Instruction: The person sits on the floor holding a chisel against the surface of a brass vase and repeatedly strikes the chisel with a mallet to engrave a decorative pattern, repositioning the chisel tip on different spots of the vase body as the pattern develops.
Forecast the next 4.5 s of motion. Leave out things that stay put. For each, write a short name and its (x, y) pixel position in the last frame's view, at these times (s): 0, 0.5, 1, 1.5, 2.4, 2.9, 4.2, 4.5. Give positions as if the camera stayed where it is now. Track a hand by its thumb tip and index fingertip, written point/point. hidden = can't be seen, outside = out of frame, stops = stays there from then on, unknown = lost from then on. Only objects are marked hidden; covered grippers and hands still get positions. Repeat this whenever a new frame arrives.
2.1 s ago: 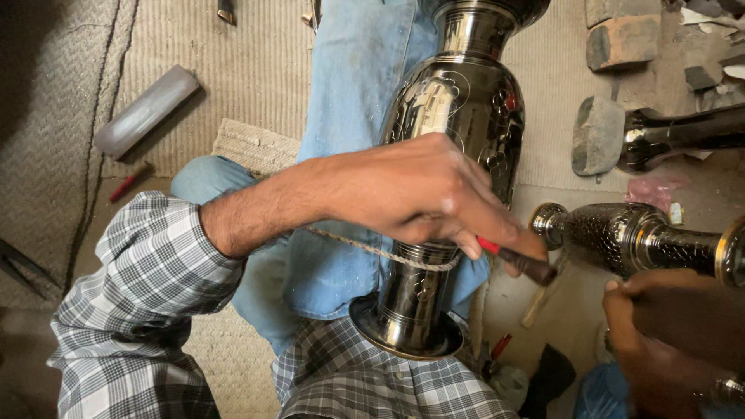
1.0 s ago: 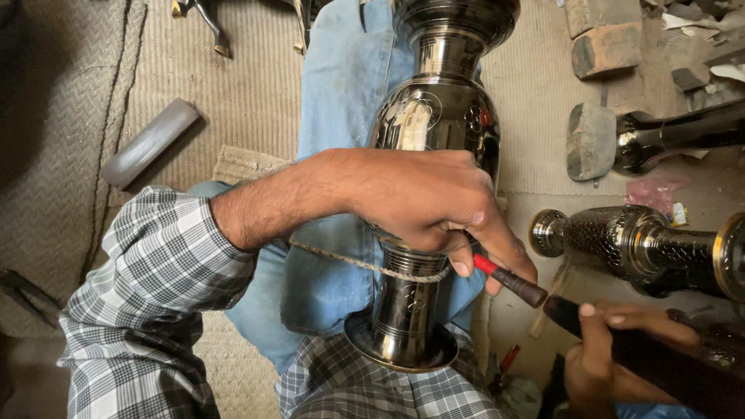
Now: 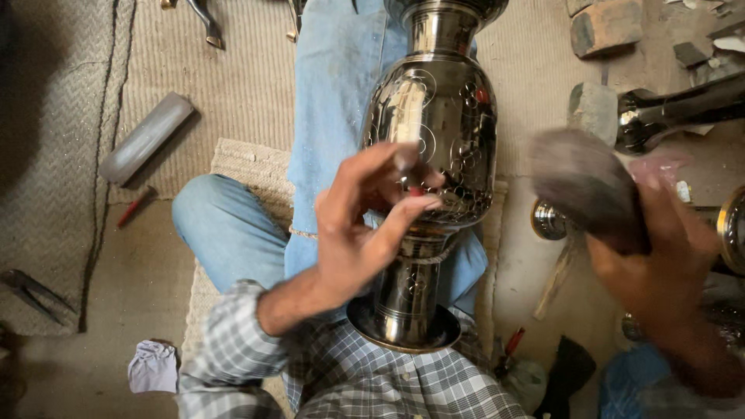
red chisel with dark metal end: (411, 175) (382, 180) (423, 189) (449, 217) (494, 265) (477, 355) (360, 188) (401, 157)
dark wooden mallet stick: (594, 192) (554, 100) (542, 145) (552, 199) (562, 267) (530, 292) (568, 266) (535, 167)
left hand: (428, 197)/(407, 147) (411, 203)/(375, 167) (431, 205)/(418, 187) (425, 216)/(443, 192) (436, 234)/(525, 254) (471, 368)/(480, 362) (378, 210)/(357, 175) (419, 178)/(389, 133)
right hand: (600, 212)/(649, 172) (650, 175)/(589, 115) (671, 197)/(591, 137) (656, 223)/(628, 166) (564, 270)/(600, 246) (456, 352)/(487, 268) (441, 269)/(454, 246) (471, 256)/(485, 209)

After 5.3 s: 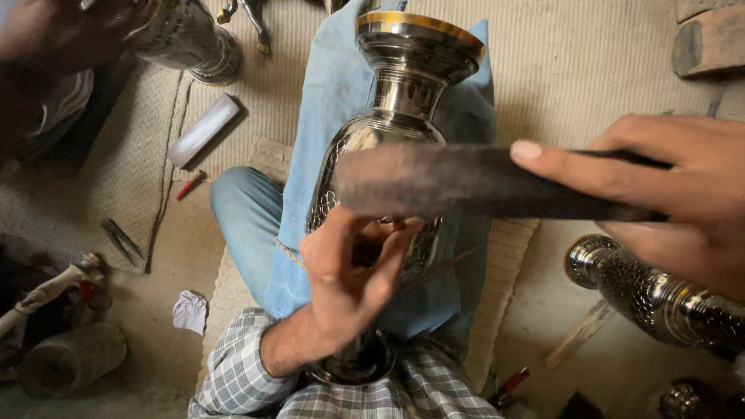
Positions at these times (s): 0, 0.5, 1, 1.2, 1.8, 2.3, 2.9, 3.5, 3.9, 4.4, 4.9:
red chisel with dark metal end: (420, 195) (443, 200) (486, 231) (486, 253) (476, 230) (441, 200) (423, 203) (384, 224) (367, 209) (386, 218) (442, 197)
dark wooden mallet stick: (489, 180) (579, 146) (574, 222) (594, 272) (573, 248) (696, 183) (548, 139) (511, 189) (507, 162) (497, 167) (615, 175)
left hand: (407, 220)/(390, 188) (428, 220)/(449, 168) (449, 237)/(503, 218) (455, 266)/(520, 243) (431, 236)/(494, 215) (418, 222)/(451, 158) (415, 223)/(420, 171) (406, 227)/(383, 197) (395, 223)/(359, 191) (396, 225)/(372, 194) (419, 224)/(448, 171)
right hand: (587, 212)/(548, 147) (601, 231)/(605, 145) (542, 279)/(586, 220) (527, 304)/(589, 269) (542, 296)/(577, 271) (609, 240)/(630, 233) (597, 225)/(581, 125) (612, 232)/(568, 150) (616, 209)/(572, 140) (618, 197)/(538, 142) (611, 255)/(624, 183)

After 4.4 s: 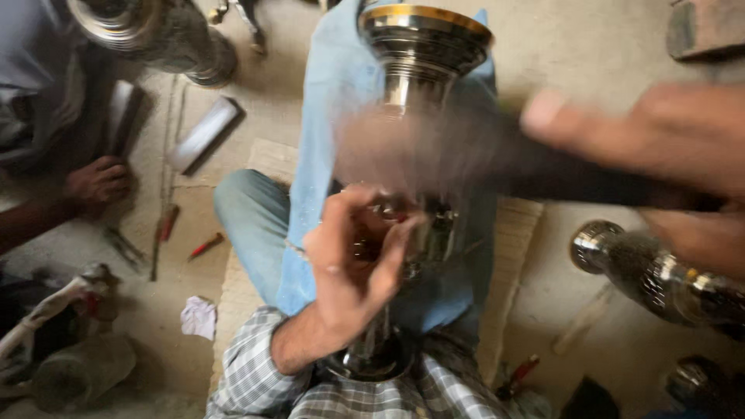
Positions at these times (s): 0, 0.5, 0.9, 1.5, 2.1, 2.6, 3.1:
red chisel with dark metal end: (393, 213) (450, 190) (489, 247) (481, 235) (441, 202) (403, 198) (457, 205)
dark wooden mallet stick: (501, 157) (617, 160) (575, 270) (575, 262) (558, 189) (572, 112) (593, 175)
left hand: (403, 220)/(379, 190) (427, 218)/(455, 164) (459, 262)/(528, 244) (429, 239)/(510, 224) (413, 220)/(448, 164) (407, 219)/(398, 171) (445, 216)/(483, 176)
right hand: (622, 181)/(542, 130) (616, 240)/(626, 167) (526, 304)/(573, 283) (540, 294)/(573, 274) (602, 246)/(619, 198) (602, 198)/(564, 97) (591, 248)/(631, 179)

